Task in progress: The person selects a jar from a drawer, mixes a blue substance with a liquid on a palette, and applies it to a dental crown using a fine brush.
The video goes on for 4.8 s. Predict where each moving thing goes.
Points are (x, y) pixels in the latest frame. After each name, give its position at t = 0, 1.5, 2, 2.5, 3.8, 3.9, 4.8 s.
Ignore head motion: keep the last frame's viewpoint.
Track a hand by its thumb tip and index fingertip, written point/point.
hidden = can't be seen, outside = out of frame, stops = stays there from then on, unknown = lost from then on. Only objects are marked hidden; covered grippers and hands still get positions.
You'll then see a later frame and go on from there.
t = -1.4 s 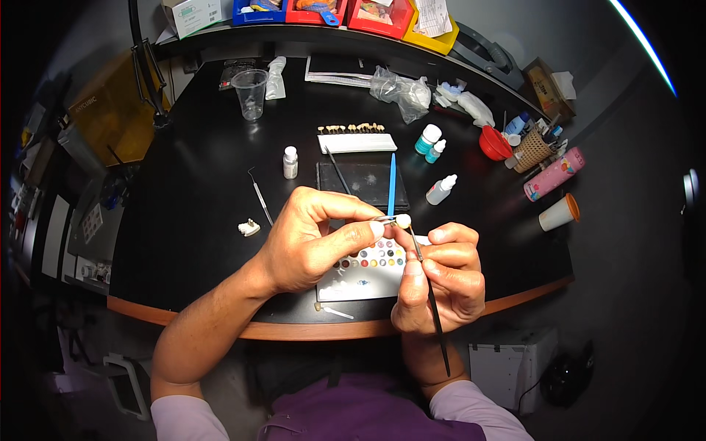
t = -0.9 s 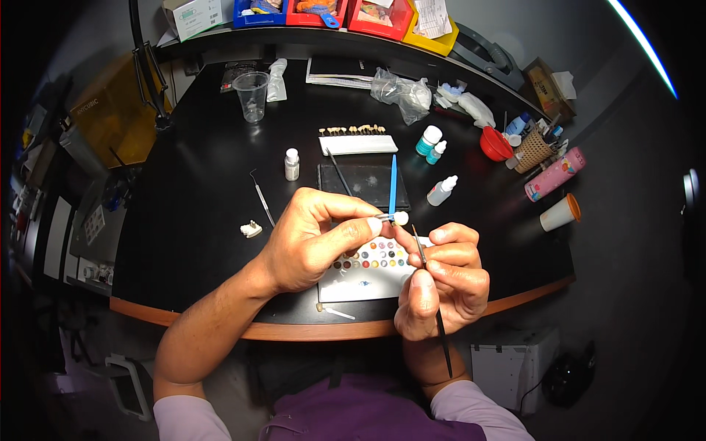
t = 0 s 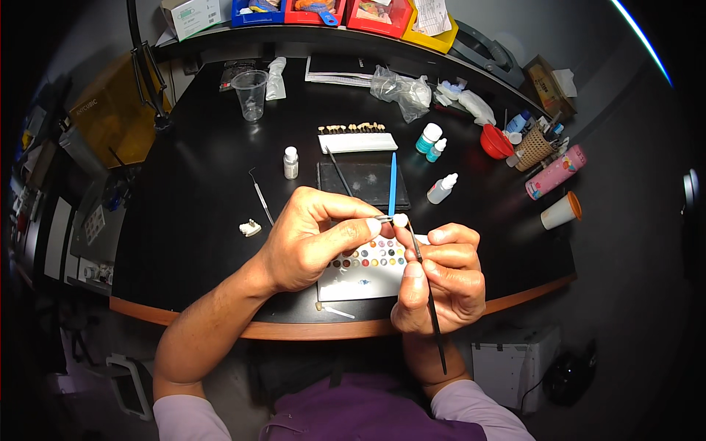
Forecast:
left hand: (375, 222)/(393, 224) (376, 237)/(389, 231) (376, 238)/(389, 233) (377, 230)/(393, 225) stops
right hand: (400, 260)/(422, 264) (413, 265)/(434, 268) (410, 266)/(431, 267) (408, 258)/(430, 260) (419, 262)/(432, 265) (419, 260)/(431, 263) (405, 259)/(424, 263)

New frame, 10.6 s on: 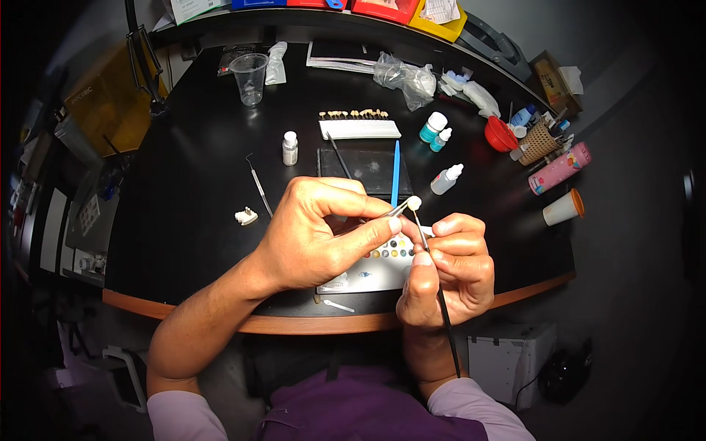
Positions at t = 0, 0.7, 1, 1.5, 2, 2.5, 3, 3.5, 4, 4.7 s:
ivory dental crown: (414, 203) (409, 213) (399, 213) (395, 215) (397, 213) (399, 215) (399, 215) (399, 214) (398, 208) (404, 204)
metal tweezers: (396, 211) (391, 212) (382, 211) (379, 212) (381, 212) (383, 213) (382, 213) (382, 212) (381, 207) (387, 205)
left hand: (392, 224)/(403, 220) (384, 219)/(392, 230) (374, 216)/(383, 231) (371, 213)/(378, 235) (374, 213)/(380, 236) (376, 216)/(384, 236) (373, 216)/(381, 232) (375, 214)/(384, 236) (371, 211)/(379, 234) (380, 210)/(387, 228)
right hand: (412, 248)/(432, 256) (425, 260)/(445, 261) (410, 265)/(434, 266) (406, 255)/(431, 258) (404, 255)/(432, 258) (401, 258)/(429, 260) (405, 256)/(430, 259) (409, 252)/(432, 256) (405, 248)/(427, 251) (408, 246)/(428, 251)

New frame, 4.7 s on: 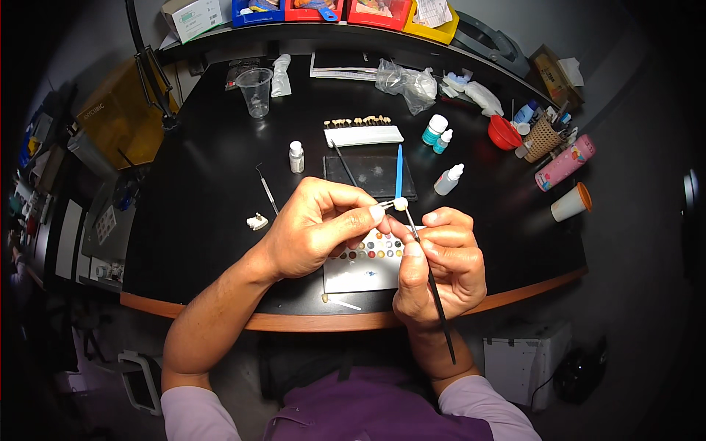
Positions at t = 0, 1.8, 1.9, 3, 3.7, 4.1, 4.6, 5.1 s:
fine black-handled brush: (432, 286) (485, 283) (484, 284) (472, 293) (334, 375) (304, 381) (318, 364) (334, 362)
ivory dental crown: (400, 204) (288, 285) (286, 289) (319, 281) (257, 348) (229, 380) (254, 372) (269, 368)
metal tweezers: (384, 205) (268, 283) (267, 286) (298, 286) (238, 356) (217, 390) (243, 380) (256, 374)
tooth shade tab: (341, 303) (341, 303) (341, 303) (341, 303) (278, 360) (250, 384) (269, 368) (286, 366)
left hand: (377, 211)/(386, 227) (267, 291)/(276, 272) (266, 294)/(274, 274) (314, 295)/(302, 290) (261, 360)/(250, 348) (222, 392)/(215, 372) (246, 382)/(241, 364) (258, 376)/(253, 357)
right hand: (406, 244)/(423, 247) (469, 259)/(474, 257) (469, 259)/(474, 256) (457, 271)/(452, 262) (296, 360)/(296, 358) (263, 380)/(265, 376) (280, 364)/(281, 361) (297, 362)/(299, 358)

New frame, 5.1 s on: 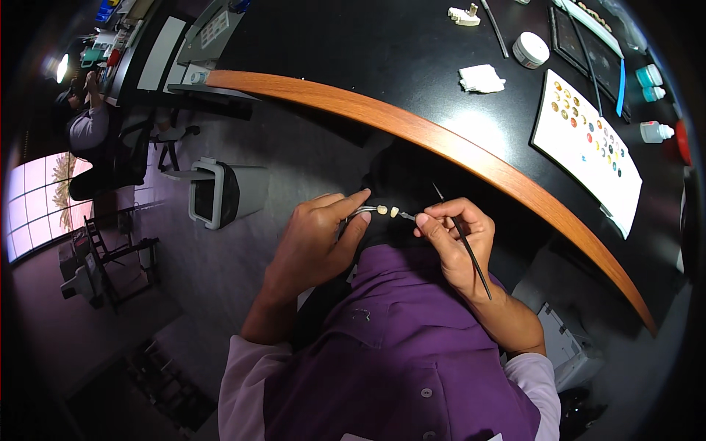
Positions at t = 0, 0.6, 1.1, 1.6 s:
fine black-handled brush: (464, 240) (474, 255) (480, 261) (547, 241)
ivory dental crown: (382, 209) (389, 222) (389, 219) (457, 141)
metal tweezers: (361, 211) (367, 220) (368, 218) (429, 135)
tooth shade tab: (405, 216) (410, 232) (412, 241) (521, 163)
left hand: (363, 216)/(368, 188) (366, 225)/(376, 193) (368, 225)/(373, 194) (427, 145)/(431, 109)
right hand: (420, 217)/(425, 213) (429, 233)/(435, 229) (432, 242)/(441, 238) (537, 187)/(543, 184)

